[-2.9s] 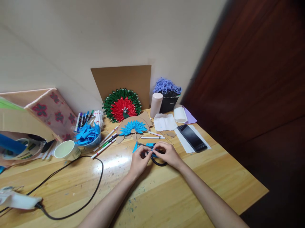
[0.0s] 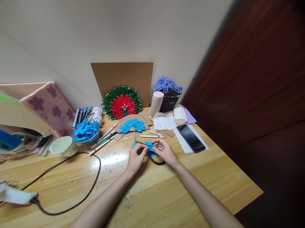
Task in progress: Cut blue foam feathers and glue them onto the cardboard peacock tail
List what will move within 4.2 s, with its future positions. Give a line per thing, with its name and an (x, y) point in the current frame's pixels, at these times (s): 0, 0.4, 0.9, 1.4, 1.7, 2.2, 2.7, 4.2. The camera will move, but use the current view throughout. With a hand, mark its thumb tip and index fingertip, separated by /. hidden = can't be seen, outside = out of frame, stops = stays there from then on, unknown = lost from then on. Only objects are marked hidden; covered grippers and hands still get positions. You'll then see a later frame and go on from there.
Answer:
small blue foam feather piece: (150, 148) (150, 148) (150, 148) (135, 167) (86, 201) outside outside (5, 208)
white hot glue gun: (13, 194) (13, 194) (13, 194) (13, 194) (13, 194) (9, 198) (24, 198) (34, 198)
left hand: (148, 147)/(149, 150) (147, 148)/(148, 150) (148, 148)/(149, 148) (134, 164)/(134, 164) (80, 199)/(85, 197) outside outside outside/(4, 204)
right hand: (152, 148)/(152, 144) (151, 148)/(153, 148) (152, 148)/(154, 147) (135, 167)/(135, 166) (89, 195)/(90, 193) (12, 211)/(14, 201) (16, 217)/(24, 209) (26, 216)/(29, 206)

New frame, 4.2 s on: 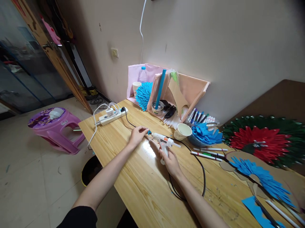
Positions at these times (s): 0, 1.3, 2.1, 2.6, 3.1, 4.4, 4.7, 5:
small blue foam feather piece: (149, 132) (149, 133) (144, 128) (139, 129) (229, 172) (257, 192) stops
white hot glue gun: (164, 143) (165, 144) (163, 136) (154, 126) stops
left hand: (149, 129)/(149, 130) (149, 130)/(149, 131) (144, 125)/(143, 126) (140, 128)/(139, 129) (231, 167)/(224, 168) (255, 188)/(249, 188) stops
right hand: (160, 149)/(157, 143) (161, 149)/(158, 150) (159, 141)/(157, 140) (159, 145)/(161, 136) (269, 199)/(260, 193) (264, 202)/(262, 198) stops

